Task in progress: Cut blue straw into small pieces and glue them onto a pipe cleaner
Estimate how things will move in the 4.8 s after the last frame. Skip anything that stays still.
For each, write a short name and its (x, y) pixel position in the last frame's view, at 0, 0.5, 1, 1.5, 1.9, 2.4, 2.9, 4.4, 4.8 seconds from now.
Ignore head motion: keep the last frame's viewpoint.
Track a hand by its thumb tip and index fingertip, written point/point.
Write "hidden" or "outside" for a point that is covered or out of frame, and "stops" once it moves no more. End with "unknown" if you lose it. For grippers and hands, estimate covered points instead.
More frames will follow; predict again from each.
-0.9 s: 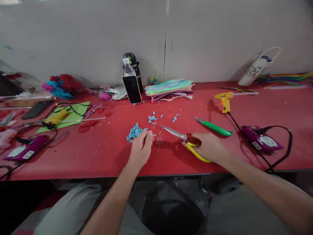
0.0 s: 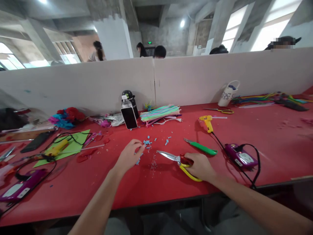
scissors with yellow and red handles: (180, 160) (190, 148) (173, 134) (176, 146) (176, 149) (176, 149) (175, 148) (169, 150) (169, 147)
left hand: (143, 146)/(143, 150) (166, 144)/(165, 144) (157, 140)/(157, 142) (149, 143)/(151, 142) (148, 143)/(150, 144) (143, 139)/(141, 145) (135, 159)/(136, 158) (140, 157)/(137, 161) (140, 156)/(137, 161)
right hand: (182, 164)/(188, 165) (188, 151)/(195, 153) (170, 138)/(178, 141) (175, 151)/(181, 148) (175, 152)/(182, 150) (176, 152)/(182, 151) (176, 151)/(181, 150) (169, 156)/(176, 153) (168, 152)/(176, 151)

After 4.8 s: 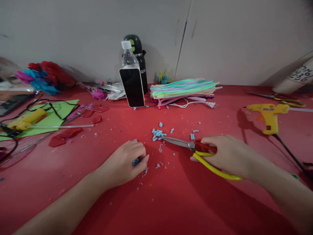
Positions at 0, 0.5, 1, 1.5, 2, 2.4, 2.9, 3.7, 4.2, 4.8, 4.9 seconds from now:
scissors with yellow and red handles: (195, 147) (192, 148) (192, 145) (194, 139) (194, 137) (183, 142) (191, 135) stops
small cluster of blue straw clippings: (158, 134) (158, 132) (159, 130) (163, 126) (164, 123) (164, 123) (167, 121) stops
right hand: (194, 156)/(206, 156) (194, 157)/(208, 156) (192, 155)/(206, 154) (192, 150)/(207, 151) (194, 146)/(209, 149) (188, 149)/(195, 151) (187, 143)/(204, 145) (190, 144)/(204, 146) stops

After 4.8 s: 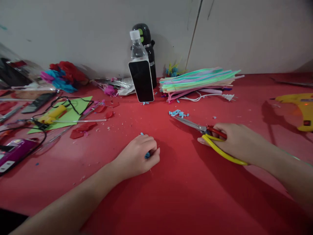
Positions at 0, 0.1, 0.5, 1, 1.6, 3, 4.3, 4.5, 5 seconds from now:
scissors with yellow and red handles: (205, 131) (205, 130) (205, 131) (206, 130) (205, 130) (232, 151) (241, 169) (239, 164) (237, 161)
short blue straw piece: hidden hidden hidden hidden hidden hidden (175, 160) (181, 167) (169, 154)
left hand: (156, 149)/(149, 157) (157, 149)/(149, 156) (157, 150)/(148, 157) (158, 152)/(149, 158) (158, 151)/(151, 156) (190, 162)/(183, 171) (171, 154)/(170, 161) (177, 160)/(175, 166) (166, 151)/(164, 156)
right hand: (202, 139)/(219, 141) (203, 139)/(220, 141) (204, 140)/(220, 141) (203, 141)/(219, 141) (202, 140)/(219, 141) (235, 167)/(253, 163) (252, 184)/(261, 178) (251, 180)/(256, 172) (243, 174)/(253, 170)

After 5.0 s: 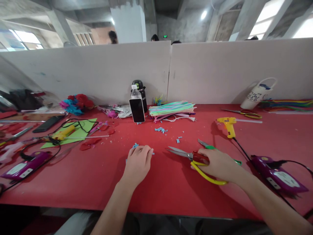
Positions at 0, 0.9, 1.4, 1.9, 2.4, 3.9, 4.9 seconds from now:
scissors with yellow and red handles: (192, 157) (188, 160) (185, 164) stops
left hand: (151, 151)/(150, 155) (154, 149)/(151, 160) (155, 150)/(153, 160) (155, 150)/(153, 161) (155, 150)/(152, 161) (156, 151)/(155, 161) (155, 150)/(153, 161)
right hand: (194, 163)/(201, 161) (188, 171)/(193, 166) (188, 172)/(192, 167) (188, 171)/(193, 167) stops

